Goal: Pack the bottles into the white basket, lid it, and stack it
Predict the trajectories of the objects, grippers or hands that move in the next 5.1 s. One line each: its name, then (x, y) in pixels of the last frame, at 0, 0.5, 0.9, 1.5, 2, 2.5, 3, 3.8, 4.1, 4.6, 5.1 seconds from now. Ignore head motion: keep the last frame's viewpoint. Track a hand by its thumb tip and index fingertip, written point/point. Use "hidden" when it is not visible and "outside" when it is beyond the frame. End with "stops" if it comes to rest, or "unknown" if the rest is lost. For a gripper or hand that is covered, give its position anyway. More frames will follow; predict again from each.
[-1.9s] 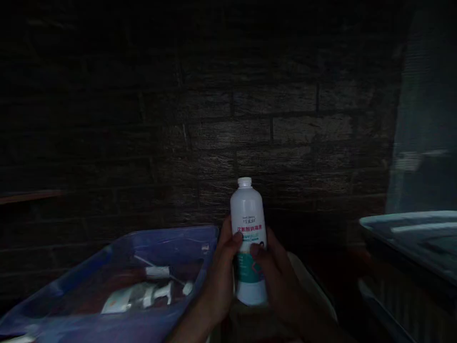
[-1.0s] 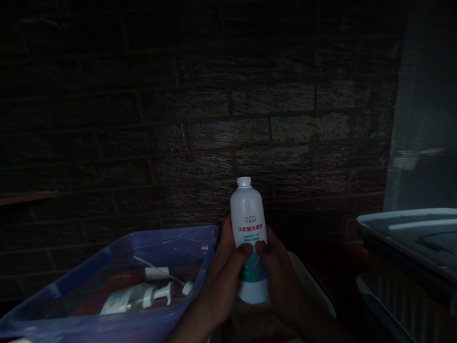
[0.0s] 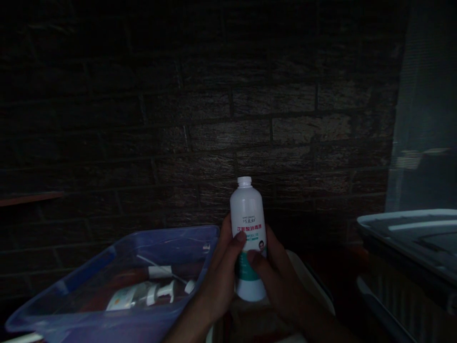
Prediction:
white bottle with teal label: (248, 239) (240, 236) (247, 234) (245, 236) (245, 235) (246, 236) (244, 236) (226, 243) (224, 245) (227, 241) (228, 244)
left hand: (243, 230)/(242, 213) (235, 219)/(236, 212) (236, 223)/(240, 210) (241, 238)/(243, 216) (241, 240)/(240, 212) (240, 239)/(241, 215) (236, 227)/(236, 210) (218, 214)/(222, 210) (218, 211)/(219, 206) (225, 212)/(221, 208) (219, 215)/(226, 215)
right hand: (249, 251)/(248, 230) (231, 271)/(236, 237) (236, 259)/(238, 240) (234, 263)/(236, 239) (234, 264)/(237, 238) (235, 262)/(239, 236) (247, 254)/(242, 233) (226, 299)/(226, 250) (221, 307)/(221, 252) (221, 289)/(222, 253) (220, 306)/(218, 258)

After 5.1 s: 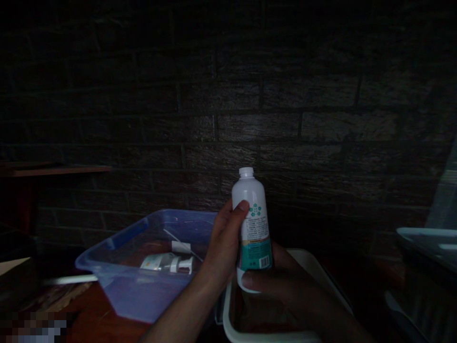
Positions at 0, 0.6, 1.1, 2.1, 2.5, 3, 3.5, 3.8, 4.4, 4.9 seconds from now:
left hand: (246, 202)/(250, 204) (255, 204)/(253, 200) (258, 206)/(251, 197) (256, 207)/(248, 197) (254, 204)/(245, 192) (245, 201)/(245, 192) (251, 201)/(246, 194) (250, 198)/(249, 195) (260, 209)/(247, 195) (257, 207)/(243, 194)
right hand: (244, 284)/(240, 242) (241, 281)/(240, 241) (243, 281)/(242, 246) (242, 281)/(242, 237) (242, 277)/(247, 234) (244, 283)/(243, 246) (242, 275)/(243, 237) (247, 283)/(242, 249) (242, 280)/(242, 238) (243, 278)/(244, 239)

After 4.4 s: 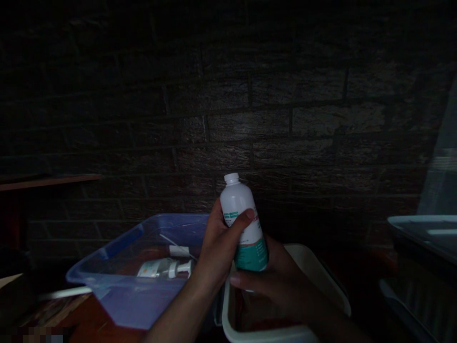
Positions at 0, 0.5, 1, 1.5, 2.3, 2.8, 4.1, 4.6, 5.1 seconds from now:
white bottle with teal label: (243, 232) (243, 226) (248, 222) (252, 215) (255, 213) (259, 235) (263, 233) (271, 225) (271, 230)
left hand: (253, 208)/(239, 194) (249, 206)/(235, 194) (257, 210)/(248, 203) (263, 215)/(252, 202) (270, 222)/(259, 209) (284, 252)/(267, 220) (257, 215)/(253, 202) (282, 242)/(274, 214) (278, 260)/(273, 221)
right hand: (236, 280)/(236, 238) (237, 279)/(239, 239) (240, 269)/(243, 234) (241, 260)/(245, 231) (247, 261)/(246, 225) (252, 270)/(250, 237) (252, 235)/(251, 229) (268, 216)/(260, 225) (276, 211)/(270, 223)

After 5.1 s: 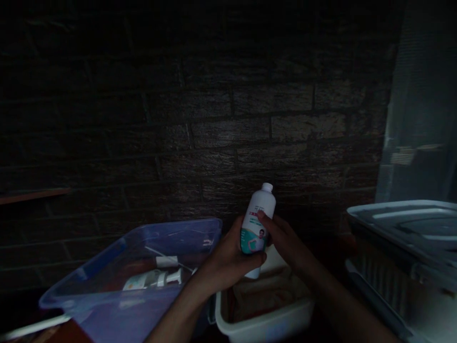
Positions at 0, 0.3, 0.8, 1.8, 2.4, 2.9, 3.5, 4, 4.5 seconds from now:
white bottle with teal label: (257, 229) (261, 240) (266, 253) (262, 273) (263, 270) (265, 273) (262, 271) (261, 271) (257, 282)
left hand: (263, 255)/(258, 221) (270, 282)/(262, 231) (260, 285)/(257, 270) (248, 298)/(258, 276) (263, 287)/(264, 273) (264, 280)/(270, 271) (255, 286)/(261, 278) (255, 290)/(257, 272) (253, 278)/(258, 262)
right hand: (260, 212)/(256, 223) (280, 209)/(280, 203) (282, 240)/(288, 219) (274, 281)/(266, 264) (275, 279)/(266, 263) (270, 273)/(269, 263) (270, 271)/(269, 259) (271, 271)/(271, 259) (268, 257)/(263, 248)

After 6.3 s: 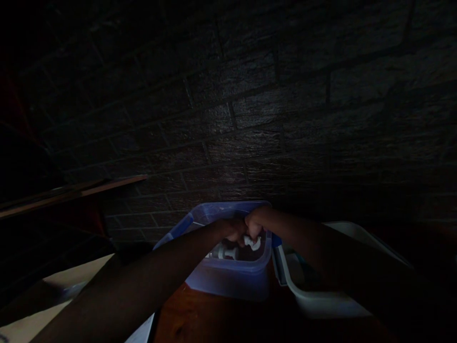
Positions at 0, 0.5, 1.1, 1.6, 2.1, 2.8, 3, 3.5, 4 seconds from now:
white trigger spray head with tube: (251, 242) (237, 218) (322, 158) (396, 154) (346, 163) (339, 167) (338, 167) (346, 176) (341, 169)
left hand: (257, 240)/(258, 234) (239, 222)/(240, 217) (311, 177)/(301, 168) (377, 177)/(362, 169) (335, 183)/(326, 174) (327, 185)/(320, 173) (330, 186)/(320, 176) (333, 196)/(323, 186) (332, 186)/(322, 179)

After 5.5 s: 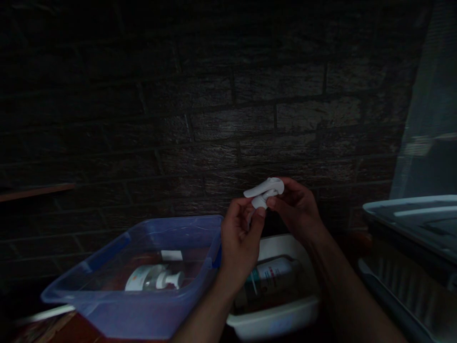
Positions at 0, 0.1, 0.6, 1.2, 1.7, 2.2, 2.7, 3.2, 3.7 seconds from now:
white trigger spray head with tube: (266, 191) (266, 192) (271, 199) (272, 195) (270, 193) (277, 187) (289, 177) (288, 174) (291, 178)
left hand: (265, 209)/(258, 201) (264, 209)/(258, 201) (271, 217)/(257, 208) (275, 212)/(271, 200) (274, 212)/(267, 199) (279, 214)/(269, 202) (282, 215)/(285, 215) (278, 214)/(278, 210) (280, 217)/(280, 212)
right hand: (267, 202)/(271, 183) (267, 201)/(270, 186) (286, 189)/(270, 176) (277, 186)/(268, 176) (267, 192)/(273, 171) (272, 187)/(269, 171) (287, 175)/(284, 164) (278, 182)/(284, 168) (287, 176)/(291, 168)

